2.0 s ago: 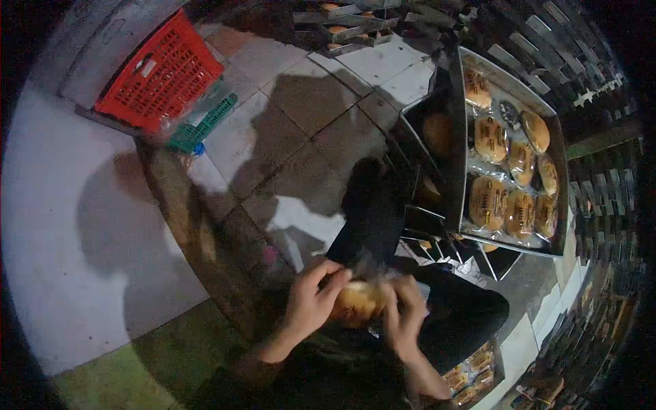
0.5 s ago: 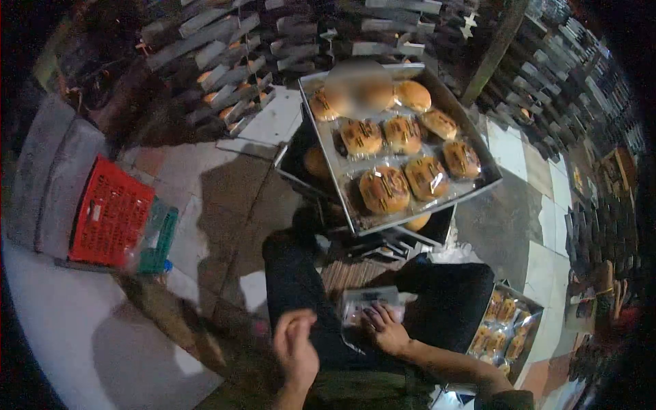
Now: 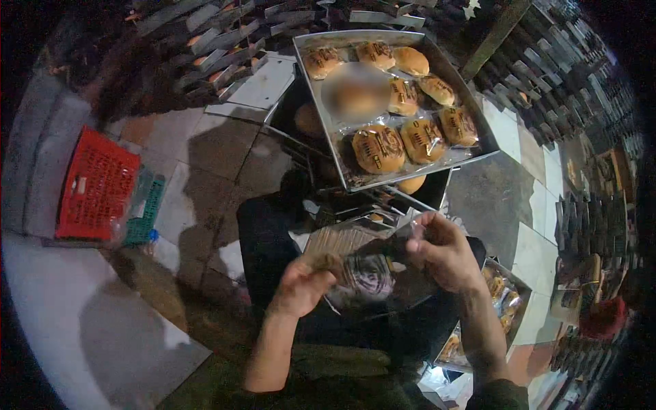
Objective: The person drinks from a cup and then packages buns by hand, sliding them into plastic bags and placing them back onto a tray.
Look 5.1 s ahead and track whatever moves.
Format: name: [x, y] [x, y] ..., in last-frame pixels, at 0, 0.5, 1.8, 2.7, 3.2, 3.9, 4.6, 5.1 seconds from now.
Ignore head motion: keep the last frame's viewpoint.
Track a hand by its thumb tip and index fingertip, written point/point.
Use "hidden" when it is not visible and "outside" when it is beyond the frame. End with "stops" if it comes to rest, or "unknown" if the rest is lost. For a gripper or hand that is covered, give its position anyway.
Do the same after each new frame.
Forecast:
round golden bun: [411, 61] [411, 61] [356, 240] [300, 214] [288, 210] [330, 225] [305, 299] [294, 245]
clear printed plastic bag: [367, 269] [346, 158] [353, 223] [284, 235] [283, 219] [314, 232] [304, 301] [295, 248]
left hand: [332, 275]/[337, 257] [307, 179]/[305, 181] [290, 250]/[298, 176] [221, 198]/[259, 181] [237, 204]/[270, 187] [251, 234]/[296, 209] [266, 300]/[269, 290] [255, 263]/[255, 268]
right hand: [410, 242]/[414, 218] [415, 48]/[417, 50] [319, 383]/[334, 303] [343, 283]/[344, 269] [391, 351]/[389, 340] [384, 302]/[392, 219] [332, 292]/[332, 281] [329, 242]/[338, 256]

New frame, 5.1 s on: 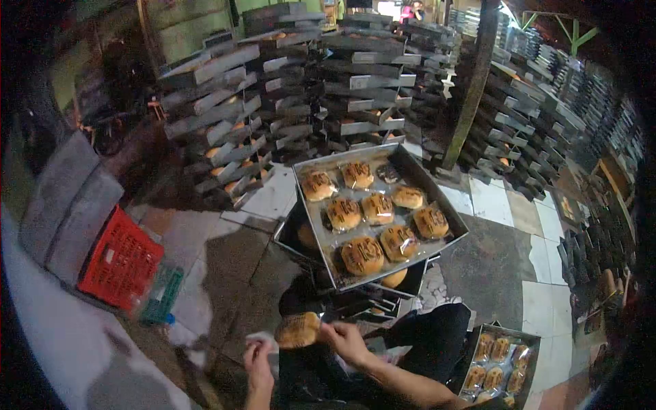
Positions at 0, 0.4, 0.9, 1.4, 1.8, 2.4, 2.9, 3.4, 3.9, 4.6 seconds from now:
round golden bun: [299, 330] [310, 314] [529, 371] stops
clear printed plastic bag: [299, 330] [310, 314] [529, 371] stops
metal baking tray: [375, 213] [375, 213] [375, 217] [520, 349] [503, 380] [500, 375] [502, 374] [501, 374] stops
left hand: [268, 341]/[268, 344] [242, 361]/[253, 351] [331, 265]/[315, 249] [456, 371]/[471, 345] [462, 385]/[474, 366] [452, 382]/[456, 368] [453, 385]/[457, 368] [474, 369]/[466, 363] [465, 373]/[467, 357] [454, 373]/[460, 359]
right hand: [324, 325]/[332, 336] [322, 324]/[329, 297] [449, 219]/[450, 231] [542, 405]/[543, 399] outside outside outside outside outside outside

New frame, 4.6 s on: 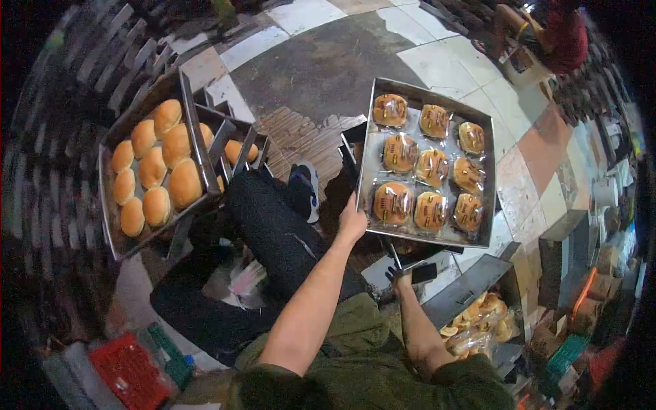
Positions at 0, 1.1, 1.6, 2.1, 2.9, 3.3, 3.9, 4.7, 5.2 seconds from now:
clear printed plastic bag: hidden hidden hidden hidden hidden hidden hidden [245, 293] [176, 280]
left hand: [358, 208]/[353, 186] [351, 220]/[367, 221] [340, 219]/[349, 217] [367, 210]/[359, 198] [364, 214]/[360, 200] [362, 218]/[357, 201] [364, 214]/[347, 201] [197, 289]/[197, 282] [179, 297]/[179, 290]
right hand: [411, 255]/[399, 255] [447, 241]/[440, 236] [438, 235]/[430, 233] [466, 231]/[461, 234] [421, 257]/[428, 254] [460, 242]/[459, 258] [464, 254]/[470, 259] [259, 300]/[254, 290] [162, 240]/[171, 236]

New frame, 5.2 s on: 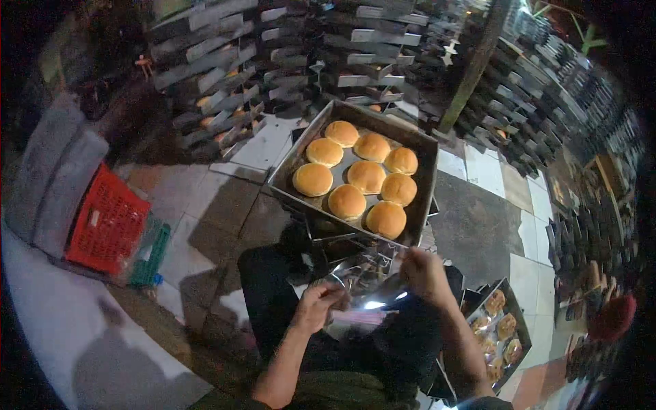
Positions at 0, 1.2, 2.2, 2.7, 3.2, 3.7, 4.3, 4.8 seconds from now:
round golden bun: [313, 179] [371, 269] [291, 257] [316, 258] [312, 326] [312, 330] [307, 321] [308, 182]
clear printed plastic bag: [364, 282] [339, 271] [297, 262] [316, 259] [314, 326] [315, 331] [308, 322] [308, 182]
left hand: [342, 291]/[343, 286] [310, 250]/[304, 239] [245, 245]/[268, 228] [276, 240]/[298, 228] [276, 310]/[277, 307] [278, 324]/[273, 323] [273, 324]/[279, 330] [278, 298]/[281, 291]
right hand: [403, 255]/[404, 258] [373, 255]/[380, 238] [333, 371]/[322, 367] [388, 371]/[383, 364] [311, 298]/[310, 286] [323, 311]/[325, 308] [320, 321]/[327, 305] [346, 161]/[352, 149]

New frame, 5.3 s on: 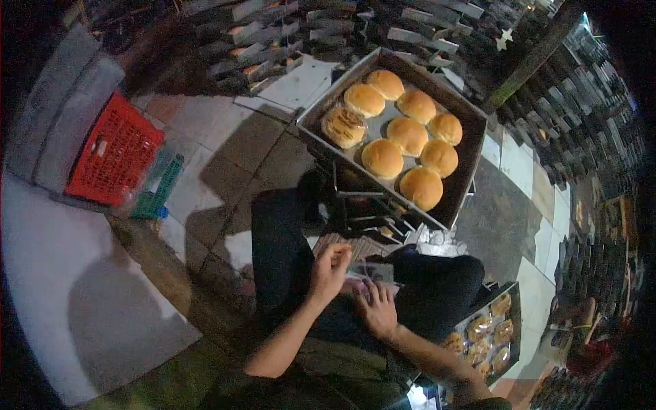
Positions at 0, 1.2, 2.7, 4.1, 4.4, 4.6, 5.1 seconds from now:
round golden bun: [382, 159] [382, 159] [385, 249] [313, 213] [338, 286] [306, 295] [314, 286]
clear printed plastic bag: [369, 279] [374, 280] [364, 229] [312, 215] [333, 274] [307, 289] [313, 270]
left hand: [349, 250]/[348, 248] [351, 296]/[354, 289] [346, 225]/[331, 209] [287, 209]/[323, 196] [311, 266]/[315, 258] [277, 269]/[282, 267] [285, 256]/[283, 255]
right hand: [363, 303]/[360, 290] [395, 251]/[393, 246] [395, 279]/[404, 242] [397, 336]/[399, 291] [362, 260]/[360, 243] [320, 266]/[322, 269] [333, 224]/[338, 232]

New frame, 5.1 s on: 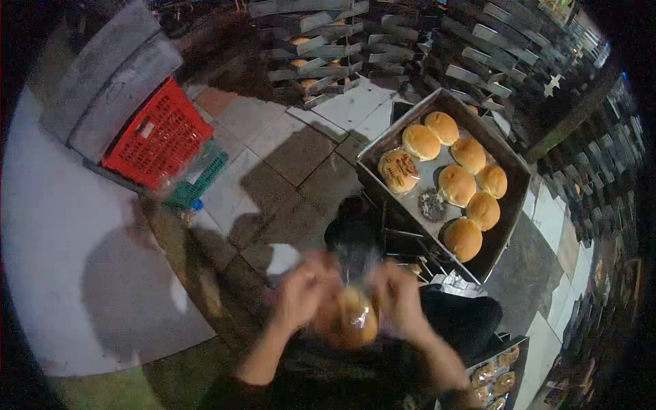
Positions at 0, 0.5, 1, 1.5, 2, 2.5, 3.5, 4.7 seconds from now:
round golden bun: [348, 317] [341, 302] [428, 210] stops
clear printed plastic bag: [350, 301] [340, 302] [428, 210] stops
round golden bun: [462, 239] [462, 239] [462, 239] [462, 239] [462, 239] [460, 234] [462, 296] [385, 291]
clear printed plastic bag: hidden hidden [389, 311] [389, 325] [406, 293] [411, 247] [388, 290] [382, 281]
left hand: [334, 290]/[331, 287] [275, 307]/[292, 307] [324, 286]/[331, 282] [391, 311]/[393, 303] [387, 277]/[377, 280] [385, 258]/[386, 257] [363, 273]/[365, 264] [379, 266]/[380, 222]
right hand: [385, 267]/[387, 274] [369, 315]/[386, 292] [406, 315]/[403, 301] [398, 325]/[403, 319] [462, 276]/[463, 277] [472, 219]/[469, 221] [493, 289]/[467, 274] [380, 348]/[391, 287]

